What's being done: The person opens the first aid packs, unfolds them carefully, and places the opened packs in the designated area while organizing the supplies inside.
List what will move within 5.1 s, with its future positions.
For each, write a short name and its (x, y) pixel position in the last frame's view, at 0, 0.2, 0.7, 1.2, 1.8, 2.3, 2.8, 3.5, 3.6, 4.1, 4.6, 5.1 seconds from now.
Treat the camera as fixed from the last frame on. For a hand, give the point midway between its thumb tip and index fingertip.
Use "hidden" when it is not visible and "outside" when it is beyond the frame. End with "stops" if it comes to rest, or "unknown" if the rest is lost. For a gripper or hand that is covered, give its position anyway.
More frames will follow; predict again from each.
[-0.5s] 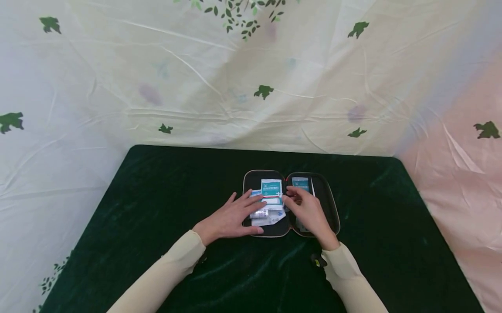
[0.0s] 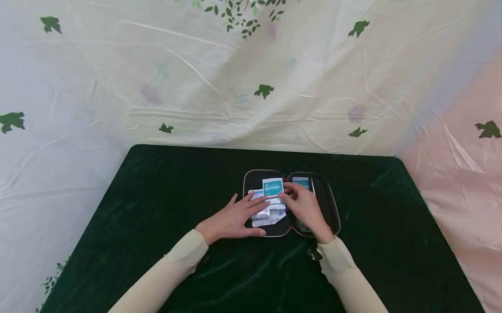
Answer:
teal and white dressing packet: (273, 191) (273, 191) (277, 192) (285, 191) (305, 188) (319, 186) (327, 187) (325, 190) (324, 191) (323, 193) (320, 193) (315, 193)
right hand: (282, 189) (281, 189) (284, 189) (292, 187) (312, 184) (328, 182) (335, 182) (334, 186) (333, 187) (331, 188) (325, 188) (320, 188)

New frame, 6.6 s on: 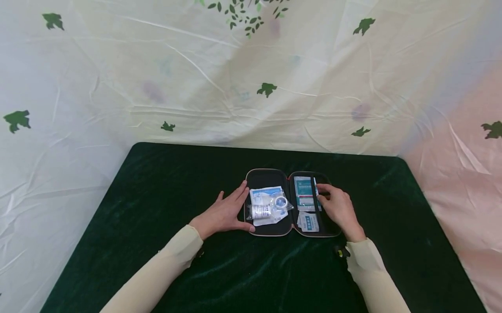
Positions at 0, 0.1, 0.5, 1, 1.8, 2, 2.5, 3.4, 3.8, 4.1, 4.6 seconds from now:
tape roll in clear wrapper: (281, 202) (281, 202) (281, 202) (281, 202) (281, 202) (281, 202) (280, 202) (306, 194) stops
right hand: (318, 190) (318, 190) (317, 190) (317, 190) (287, 197) (281, 202) (280, 206) (308, 196) (300, 203) (275, 208) (265, 212)

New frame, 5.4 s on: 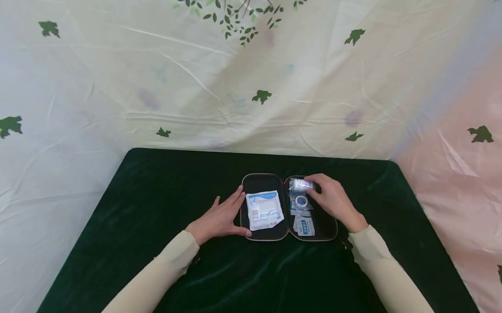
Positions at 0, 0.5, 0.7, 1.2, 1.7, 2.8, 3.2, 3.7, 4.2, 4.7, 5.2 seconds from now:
white and blue gauze packet: (264, 210) (264, 210) (264, 210) (263, 211) (265, 211) (265, 211) (264, 205) (262, 198) stops
right hand: (306, 185) (306, 187) (298, 193) (266, 220) (268, 219) (266, 220) (265, 213) (263, 207) (262, 208) (262, 208) (269, 205)

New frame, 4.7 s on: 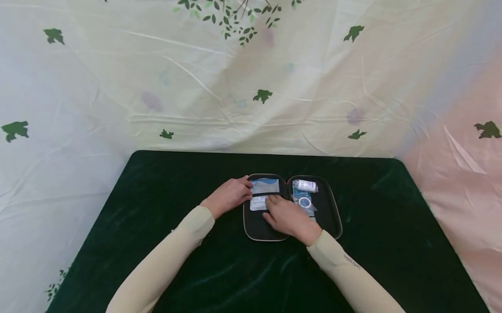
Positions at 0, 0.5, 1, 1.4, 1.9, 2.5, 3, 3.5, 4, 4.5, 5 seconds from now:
wrapped white bandage roll: (307, 186) (307, 186) (307, 186) (312, 185) (313, 187) (315, 182) (296, 186) (275, 196) (263, 204) (259, 206) (258, 216)
left hand: (254, 195) (254, 201) (255, 202) (256, 216) (255, 217) (257, 215) stops
right hand: (265, 207) (271, 204) (304, 180) (312, 183) (311, 187) (312, 182) (297, 182) (277, 191) (265, 197) (260, 201) (256, 207)

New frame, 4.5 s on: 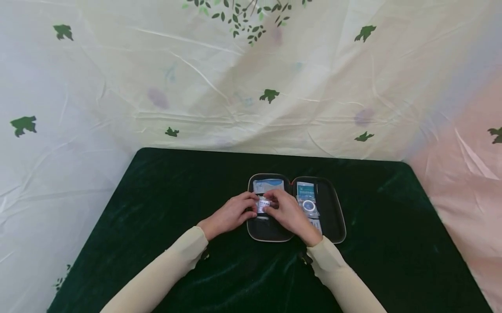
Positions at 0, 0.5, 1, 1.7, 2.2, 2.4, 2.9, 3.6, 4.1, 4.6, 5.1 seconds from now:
tape roll in clear wrapper: (308, 206) (308, 206) (308, 206) (308, 206) (308, 206) (308, 206) (309, 205) (310, 205) (314, 207) (313, 200) (300, 199)
wrapped white bandage roll: (264, 207) (262, 217) (262, 222) (264, 227) stops
left hand: (258, 214) (258, 214) (258, 213) (263, 215) (268, 213) (271, 214) (271, 218) stops
right hand: (264, 202) (260, 208) (263, 209) (278, 199) (306, 192) (312, 191) (311, 197) (309, 203) (314, 205) (313, 195) (303, 195)

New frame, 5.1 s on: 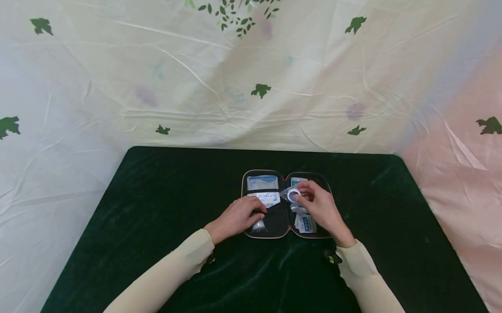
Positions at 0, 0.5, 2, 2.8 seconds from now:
tape roll in clear wrapper: (293, 195) (281, 197) (273, 213) (273, 223)
right hand: (296, 191) (282, 192) (271, 202) (273, 209)

